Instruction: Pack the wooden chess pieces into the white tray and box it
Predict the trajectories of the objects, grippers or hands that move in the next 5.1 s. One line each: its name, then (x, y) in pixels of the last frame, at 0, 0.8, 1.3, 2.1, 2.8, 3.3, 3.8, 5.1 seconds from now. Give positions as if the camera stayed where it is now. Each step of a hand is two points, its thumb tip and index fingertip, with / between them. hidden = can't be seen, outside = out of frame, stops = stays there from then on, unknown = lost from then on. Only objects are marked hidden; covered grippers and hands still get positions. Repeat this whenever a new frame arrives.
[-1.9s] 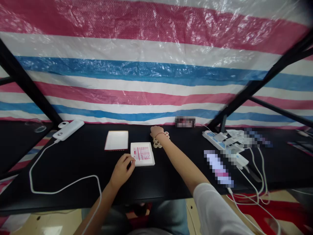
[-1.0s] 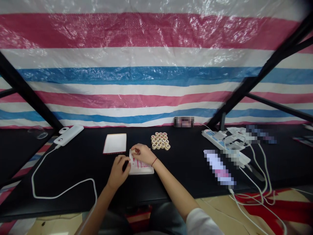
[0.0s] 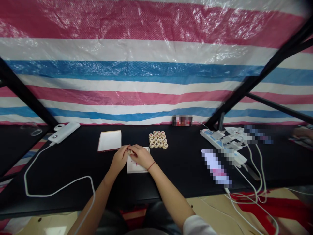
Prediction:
round wooden chess piece: hidden hidden hidden hidden hidden (149, 126) (142, 149) (136, 152)
left hand: (126, 150)/(131, 146) (132, 154)/(133, 148) (133, 154)/(136, 146) (131, 153)/(135, 150) (131, 153)/(135, 151) (133, 154)/(134, 148) (133, 154)/(136, 148) (135, 155)/(138, 150)
right hand: (132, 154)/(127, 150) (136, 152)/(133, 150) (147, 135)/(144, 132) (154, 134)/(152, 133) (153, 131)/(151, 129) (149, 127)/(146, 125) (143, 153)/(140, 148) (138, 156)/(136, 155)

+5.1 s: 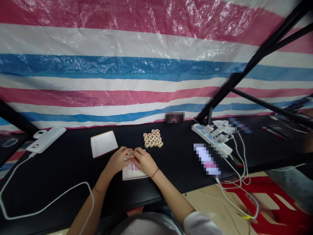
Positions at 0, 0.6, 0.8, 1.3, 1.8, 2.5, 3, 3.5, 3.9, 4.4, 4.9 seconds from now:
round wooden chess piece: hidden hidden hidden hidden hidden (135, 146) (141, 142) (142, 142) (142, 143) (137, 153) (135, 153)
left hand: (131, 157)/(133, 151) (131, 157)/(132, 149) (133, 158)/(133, 148) (132, 155)/(135, 150) (131, 155)/(135, 150) (133, 151)/(135, 145) (129, 149)/(128, 148) (137, 157)/(137, 158) (136, 157)/(137, 151) (133, 160)/(137, 148) (132, 158)/(136, 149)
right hand: (134, 158)/(131, 157) (139, 154)/(137, 152) (150, 146)/(149, 146) (151, 131)/(151, 128) (151, 130)/(150, 127) (133, 150)/(133, 144) (139, 144)/(140, 141) (139, 144)/(140, 142) (140, 145)/(140, 142) (140, 156)/(137, 151) (136, 156)/(135, 154)

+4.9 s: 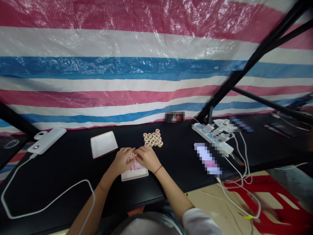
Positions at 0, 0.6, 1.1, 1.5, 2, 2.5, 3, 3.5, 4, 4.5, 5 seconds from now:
round wooden chess piece: hidden hidden hidden (148, 126) (136, 141) (145, 137) (142, 138) (139, 147) (138, 149) (138, 147) (140, 146)
left hand: (132, 158)/(135, 149) (134, 156)/(135, 151) (132, 152)/(134, 147) (134, 149)/(133, 138) (133, 145)/(136, 138) (136, 147)/(135, 148) (140, 153)/(140, 153) (136, 152)/(138, 146) (133, 153)/(134, 146) (134, 152)/(135, 146) (129, 158)/(128, 148)
right hand: (136, 156)/(134, 154) (154, 128)/(155, 126) (154, 132)/(154, 129) (148, 130)/(146, 127) (134, 143)/(135, 140) (145, 134)/(146, 134) (142, 136)/(143, 136) (141, 150)/(137, 147) (138, 151)/(136, 150) (141, 150)/(139, 149) (142, 134)/(143, 129)

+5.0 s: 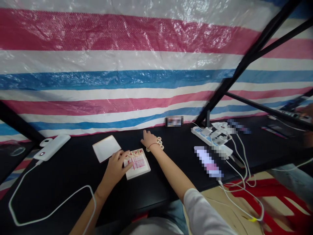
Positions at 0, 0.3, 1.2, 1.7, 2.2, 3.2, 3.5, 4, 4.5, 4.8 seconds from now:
round wooden chess piece: hidden hidden (135, 146) (136, 148) (128, 159) stops
round wooden chess piece: hidden hidden hidden hidden hidden hidden hidden (137, 143) (132, 152) (133, 149)
left hand: (131, 163)/(130, 152) (132, 175)/(130, 170) (128, 155)/(128, 153) (129, 161)/(129, 160) (126, 161)/(123, 163) (125, 163)/(122, 164) (125, 162)/(122, 164) (129, 152)/(129, 147) (131, 155)/(133, 150) (128, 152)/(129, 148)
right hand: (144, 139)/(144, 134) (145, 140)/(144, 137) (134, 146)/(134, 144) (135, 149)/(136, 146) (132, 161)/(128, 159) (148, 138)/(148, 136) (149, 142)/(149, 139) (136, 144)/(136, 141) (130, 153)/(131, 149) (133, 149)/(134, 147)

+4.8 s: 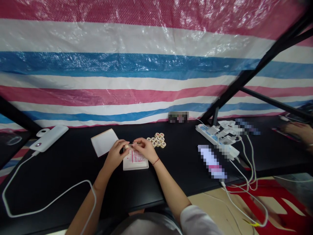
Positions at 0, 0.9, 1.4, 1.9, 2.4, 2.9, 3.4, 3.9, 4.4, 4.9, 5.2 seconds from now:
round wooden chess piece: (134, 144) (141, 140) (141, 144) (133, 154) stops
round wooden chess piece: hidden hidden hidden hidden hidden hidden hidden hidden (144, 132) (138, 143) (142, 140)
left hand: (128, 148)/(129, 143) (129, 149)/(128, 150) (135, 157)/(136, 158) (128, 149)/(130, 144) (126, 148)/(130, 144) (127, 149)/(130, 143) (132, 155)/(131, 144) (131, 154)/(131, 144) (131, 150)/(130, 139) (137, 147)/(138, 143) (133, 147)/(134, 143)
right hand: (133, 145)/(134, 143) (140, 139)/(141, 139) (140, 144)/(141, 142) (137, 158)/(132, 155) (134, 157)/(131, 154) (133, 155)/(132, 152) (153, 134)/(154, 133) (155, 137)/(155, 133) (143, 132)/(144, 130) (136, 144)/(138, 141) (142, 139)/(142, 139)

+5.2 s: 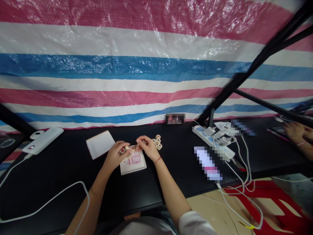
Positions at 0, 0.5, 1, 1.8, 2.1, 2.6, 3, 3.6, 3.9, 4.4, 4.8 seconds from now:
round wooden chess piece: (138, 142) (144, 140) (142, 145) (134, 154) (134, 154) (133, 154) hidden hidden hidden hidden hidden
round wooden chess piece: hidden hidden hidden hidden hidden hidden hidden hidden (146, 139) (140, 146) (149, 140)
left hand: (128, 149)/(129, 145) (132, 155)/(131, 154) (133, 156)/(134, 156) (130, 156)/(133, 146) (130, 156)/(132, 146) (130, 156)/(132, 145) (136, 154)/(135, 143) (134, 156)/(135, 146) (137, 154)/(136, 142) (134, 149)/(136, 144) (134, 150)/(134, 150)
right hand: (137, 141)/(138, 141) (143, 138)/(143, 137) (141, 147)/(139, 143) (137, 156)/(135, 154) (136, 156)/(136, 155) (140, 152)/(139, 149) (157, 134)/(160, 132) (158, 135)/(157, 134) (144, 140)/(144, 136) (140, 146)/(139, 141) (151, 138)/(149, 139)

